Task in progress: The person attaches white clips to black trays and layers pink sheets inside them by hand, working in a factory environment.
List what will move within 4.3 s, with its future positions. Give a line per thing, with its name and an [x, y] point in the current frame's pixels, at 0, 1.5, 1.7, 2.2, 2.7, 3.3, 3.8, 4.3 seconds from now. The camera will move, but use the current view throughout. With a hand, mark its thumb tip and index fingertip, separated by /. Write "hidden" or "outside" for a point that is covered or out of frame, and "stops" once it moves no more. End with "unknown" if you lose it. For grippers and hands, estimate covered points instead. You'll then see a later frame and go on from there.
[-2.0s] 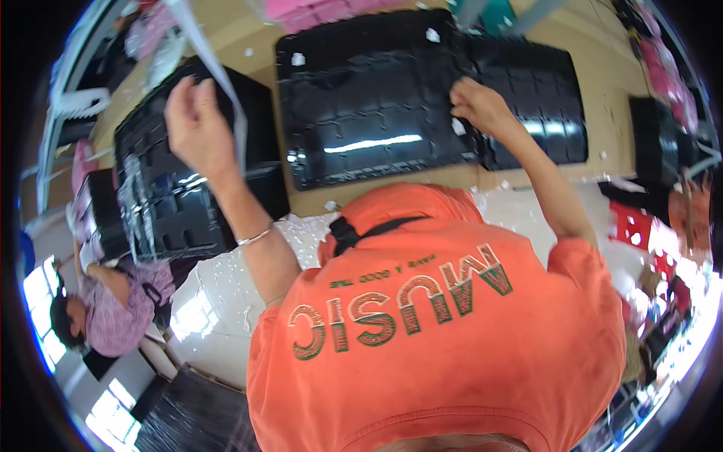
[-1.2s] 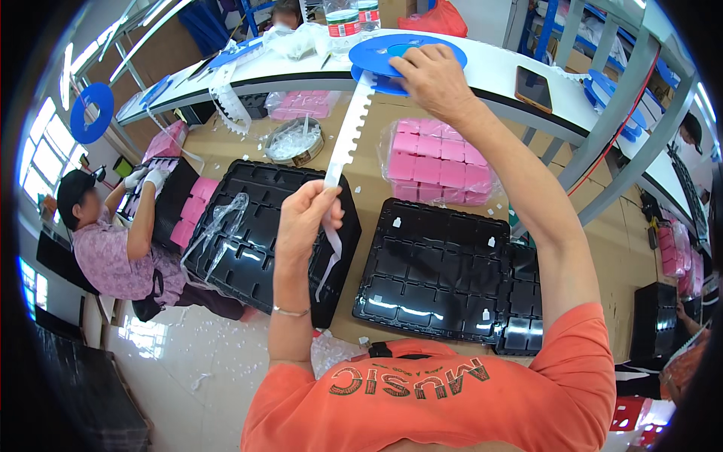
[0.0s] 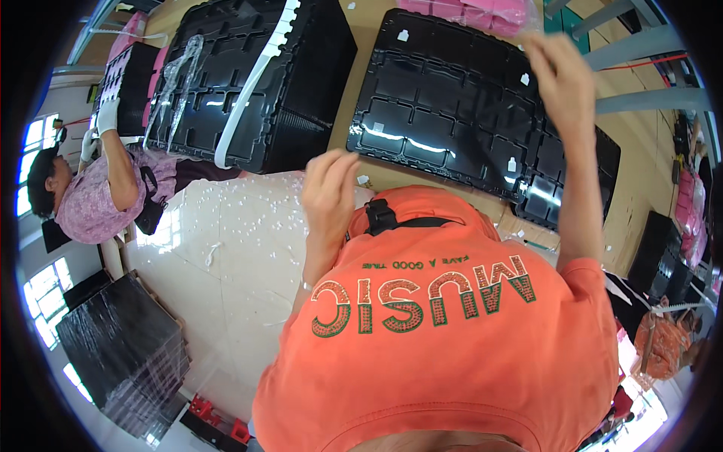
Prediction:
small white tab: [525, 79] [525, 79] [525, 79] [525, 79] [524, 82] [524, 83] [528, 142] hidden
small white tab: [403, 36] [403, 36] [403, 36] [403, 36] [400, 40] [401, 41] [399, 43] [381, 64]
left hand: [348, 165]/[346, 154] [358, 153]/[357, 144] [362, 149]/[362, 141] [378, 61]/[379, 54] [395, 40]/[398, 33] [396, 41]/[396, 36] [396, 39]/[397, 37] [369, 76]/[374, 66]
right hand: [534, 47]/[533, 40] [516, 164]/[519, 163] [517, 165]/[519, 166] [541, 167]/[541, 166] [526, 90]/[529, 82] [528, 85]/[528, 83] [534, 155]/[534, 154] [516, 214]/[511, 207]

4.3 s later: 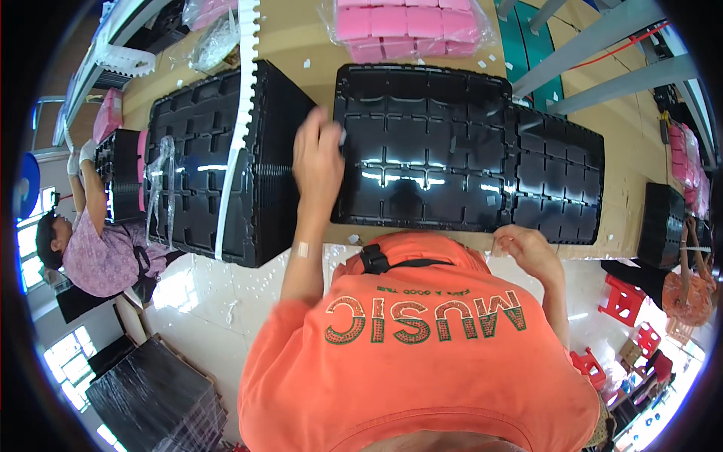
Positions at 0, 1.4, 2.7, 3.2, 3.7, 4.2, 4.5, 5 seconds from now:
pink slotted sheet: [407, 17] [404, 7] [427, 101] [426, 145] [426, 150] [424, 150] [424, 155] [421, 149]
left hand: [335, 145]/[337, 135] [365, 50]/[354, 30] [350, 148]/[359, 137] [351, 196]/[359, 187] [358, 209]/[358, 199] [373, 212]/[362, 196] [370, 220]/[359, 205] [363, 208]/[349, 193]
right hand: [505, 242]/[499, 235] [459, 25]/[466, 21] [504, 166]/[496, 151] [488, 215]/[481, 202] [487, 223]/[480, 210] [492, 222]/[484, 208] [492, 226]/[486, 213] [505, 204]/[502, 186]

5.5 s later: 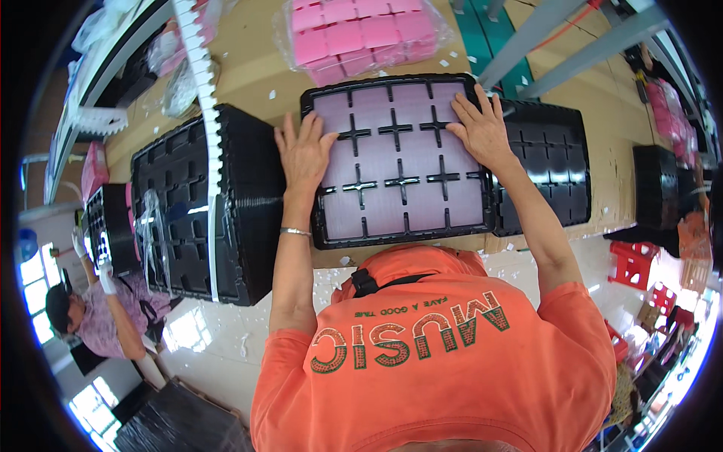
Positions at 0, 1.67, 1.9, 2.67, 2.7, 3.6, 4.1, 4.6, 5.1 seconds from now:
white adhesive tab strip: [210, 113] [210, 113] [210, 113] [210, 113] [210, 113] [219, 131] [242, 154] [271, 118] [267, 123]
black plastic tray: [396, 158] [600, 155] [582, 199] [530, 160] [534, 163] [538, 170] stops
pink slotted sheet: [396, 158] [579, 129] hidden hidden hidden hidden hidden hidden hidden
small white tab: hidden hidden hidden hidden hidden hidden hidden [305, 161] [343, 116]
left hand: [340, 135]/[327, 119] [422, 78]/[421, 39] [518, 169]/[530, 170] [484, 181]/[483, 179] [489, 183]/[490, 182] [226, 191]/[206, 178] [265, 192]/[243, 174] [310, 172]/[307, 170] [297, 179]/[300, 170]
right hand: [450, 129]/[455, 105] [680, 190]/[662, 176] [635, 211]/[632, 197] [581, 174]/[580, 163] [583, 174]/[583, 164] [310, 108]/[309, 99] [230, 89]/[234, 92] [305, 158]/[309, 161] [342, 110]/[347, 106]

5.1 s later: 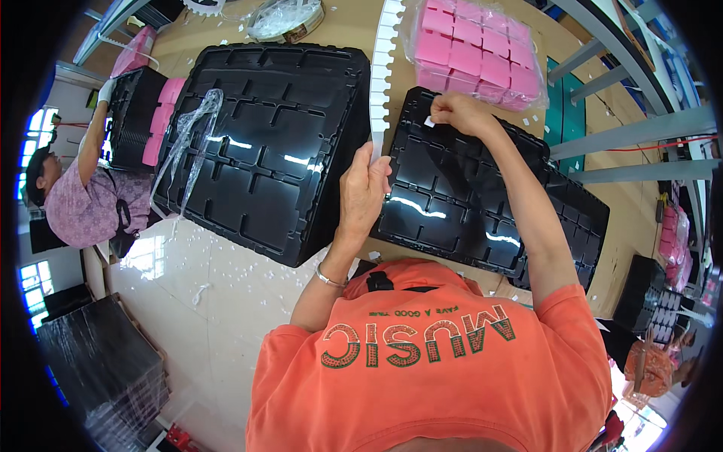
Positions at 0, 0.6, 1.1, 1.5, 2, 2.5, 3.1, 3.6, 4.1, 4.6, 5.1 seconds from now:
white adhesive tab strip: [381, 90] [397, 96] [379, 115] [379, 115] [396, 84] [396, 76] [403, 77] [403, 72] [415, 109] [425, 117] [425, 117]
small white tab: hidden hidden [419, 183] [395, 205] stops
small white tab: hidden hidden hidden hidden [383, 134] [537, 177] [534, 168] [532, 161] stops
small white tab: hidden hidden hidden hidden hidden hidden hidden [394, 117] [532, 222] [502, 239] [505, 239]
left hand: [383, 157]/[385, 149] [389, 158]/[395, 156] [371, 154]/[373, 149] [377, 148]/[381, 145] [378, 150]/[377, 144] [371, 148]/[374, 143] [376, 150]/[380, 149] [377, 137]/[372, 130] [383, 192]/[380, 170] [385, 211]/[386, 193] [392, 202]/[385, 188]
right hand: [434, 116]/[438, 114] [412, 126]/[406, 126] [421, 171]/[424, 175] [397, 203]/[397, 192] [390, 133]/[394, 135] [539, 175]/[544, 174] [510, 141]/[512, 131] [403, 120]/[409, 126] [538, 222]/[541, 224] [507, 235]/[514, 228] [509, 235]/[524, 230]

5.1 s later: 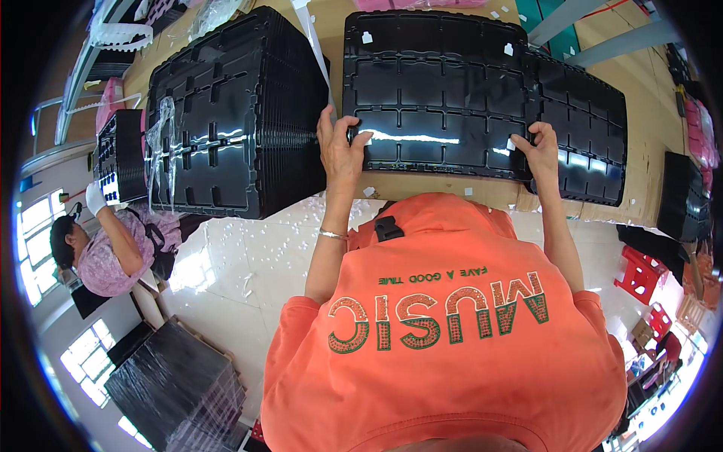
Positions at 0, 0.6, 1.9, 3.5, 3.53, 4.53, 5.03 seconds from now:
small white tab: [508, 50] [508, 50] [508, 50] [505, 54] [505, 54] [535, 72] hidden
left hand: [368, 133]/[356, 121] [358, 139]/[357, 128] [343, 185]/[344, 179] [361, 43]/[361, 38] [361, 42]/[360, 38] [364, 41]/[359, 39] [359, 72]/[361, 66]
right hand: [514, 138]/[530, 129] [515, 144]/[515, 132] [536, 203]/[529, 194] [510, 49]/[512, 50] [509, 49]/[512, 50] [541, 80]/[543, 83] [524, 193]/[516, 180]

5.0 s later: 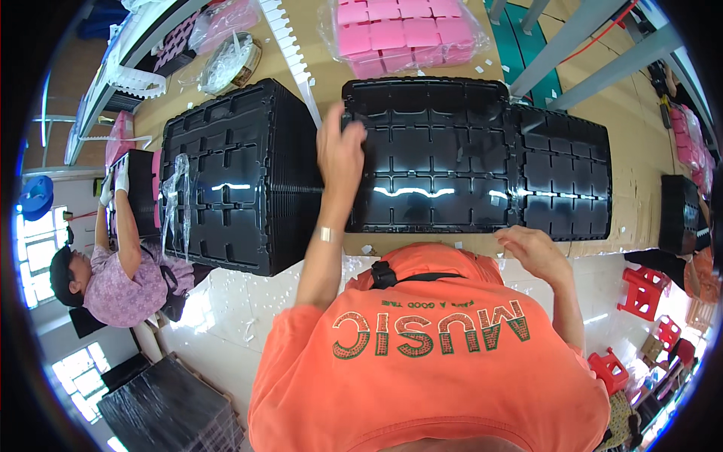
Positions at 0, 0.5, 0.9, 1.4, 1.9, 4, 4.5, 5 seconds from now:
pink slotted sheet: [404, 25] [404, 25] [398, 18] [397, 20] [405, 16] [416, 161] [426, 157] [425, 144]
left hand: [356, 140]/[358, 135] [358, 120]/[351, 118] [358, 54]/[363, 66] [376, 50]/[394, 64] [355, 39]/[374, 53] [367, 205]/[355, 179] [445, 153]/[459, 141] [472, 134]/[473, 120]
right hand: [511, 245]/[503, 233] [478, 36]/[483, 31] [457, 20]/[463, 25] [463, 28]/[474, 30] [480, 15]/[476, 13] [504, 203]/[501, 191] [500, 205]/[497, 187] [498, 211]/[500, 193]

